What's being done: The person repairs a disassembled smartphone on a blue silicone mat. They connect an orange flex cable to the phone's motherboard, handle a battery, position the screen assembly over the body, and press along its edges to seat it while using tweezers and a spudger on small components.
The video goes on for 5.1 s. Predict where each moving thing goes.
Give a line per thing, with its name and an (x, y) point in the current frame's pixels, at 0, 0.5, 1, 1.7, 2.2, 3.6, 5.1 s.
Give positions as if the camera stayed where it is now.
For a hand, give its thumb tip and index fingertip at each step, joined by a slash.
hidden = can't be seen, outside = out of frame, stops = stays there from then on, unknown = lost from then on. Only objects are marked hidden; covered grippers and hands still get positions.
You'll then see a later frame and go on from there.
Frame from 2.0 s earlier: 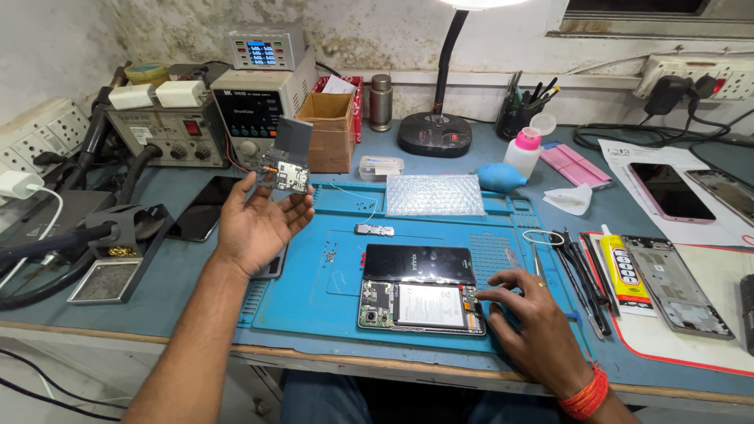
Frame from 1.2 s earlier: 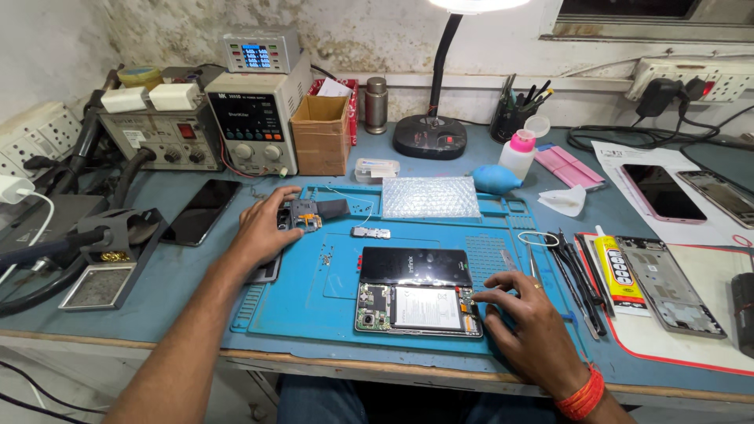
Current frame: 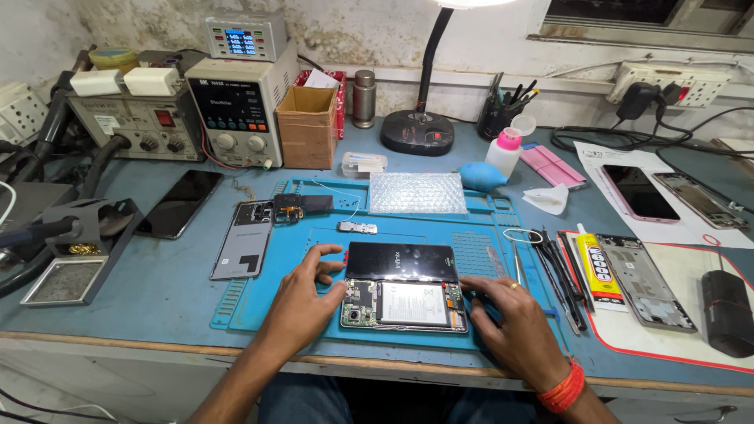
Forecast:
left hand: (344, 283)/(337, 249) (355, 320)/(350, 268) (358, 354)/(353, 281) (355, 347)/(350, 279) (354, 351)/(353, 280) (357, 357)/(350, 293) (519, 415)/(536, 366)
right hand: (475, 304)/(466, 279) (477, 317)/(469, 293) (477, 324)/(470, 300) (479, 321)/(473, 299) (473, 328)/(472, 301) (479, 337)/(476, 305) (470, 302)/(472, 279)

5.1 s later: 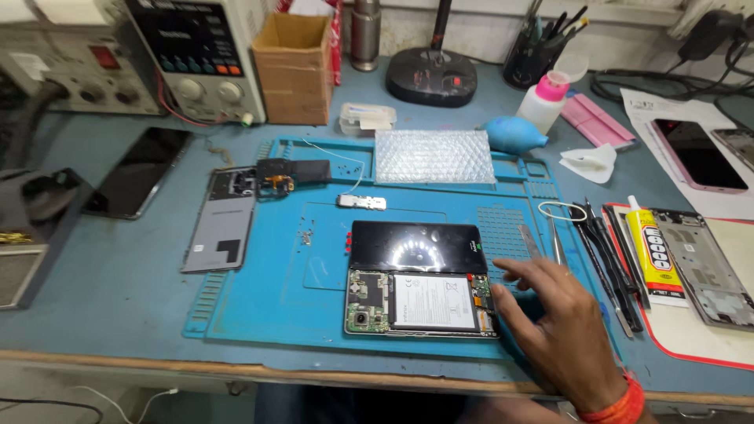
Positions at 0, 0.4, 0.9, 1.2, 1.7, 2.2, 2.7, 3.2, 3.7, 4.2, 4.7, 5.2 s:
left hand: (550, 423)/(576, 375) (608, 396)/(648, 380) (474, 337)/(480, 249) (374, 298)/(351, 233) (374, 335)/(349, 251) (369, 325)/(350, 259) (360, 321)/(347, 261) (357, 321)/(347, 265) (329, 332)/(317, 327) (296, 354)/(292, 357) (282, 352)/(301, 329) (307, 340)/(315, 326)
right hand: (495, 291)/(497, 263) (419, 213)/(422, 195) (447, 286)/(429, 261) (482, 291)/(484, 274) (500, 301)/(500, 286) (496, 296)/(495, 281) (498, 304)/(487, 288) (504, 314)/(491, 294) (502, 320)/(518, 323) (505, 323)/(523, 325) (509, 343)/(529, 345) (514, 346)/(533, 345)

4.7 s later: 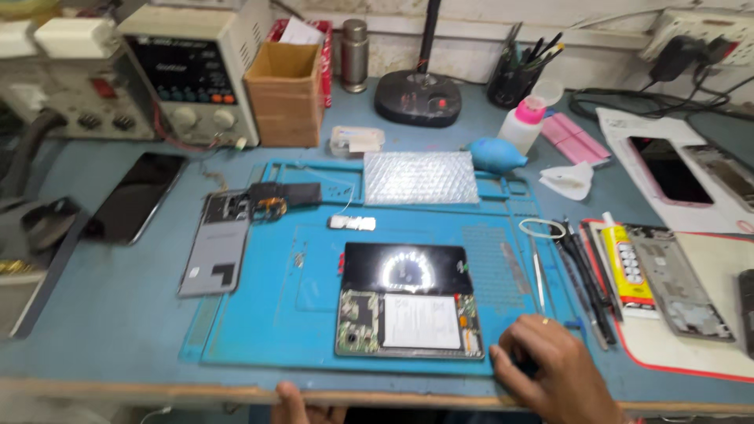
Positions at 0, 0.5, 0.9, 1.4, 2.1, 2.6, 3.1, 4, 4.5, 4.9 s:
left hand: (277, 367)/(295, 343) (301, 354)/(309, 339) (318, 359)/(317, 346) (366, 402)/(368, 372) (345, 293)/(347, 275) (344, 297)/(346, 281) stops
right hand: (496, 354)/(515, 355) (501, 356)/(519, 355) (507, 345)/(524, 346) (499, 313)/(508, 296) (473, 305)/(476, 274) (476, 303)/(475, 276) (484, 301)/(481, 271) (486, 303)/(481, 274) stops

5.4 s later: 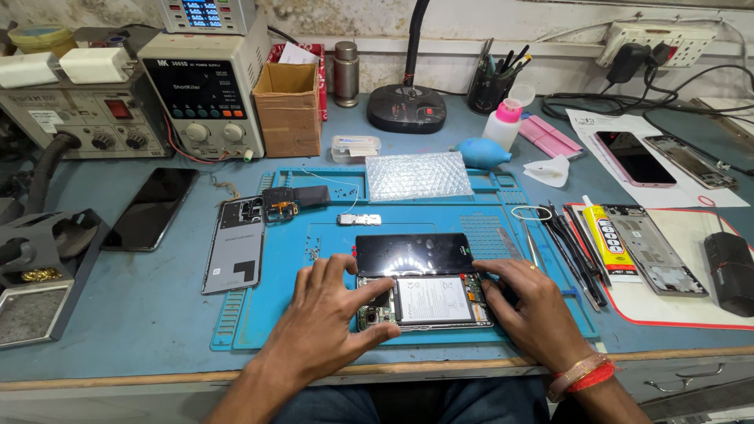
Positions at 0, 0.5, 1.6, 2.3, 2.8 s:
left hand: (397, 331)/(388, 282) (403, 337)/(386, 286) (398, 336)/(387, 295) (395, 342)/(389, 306) (393, 341)/(390, 310)

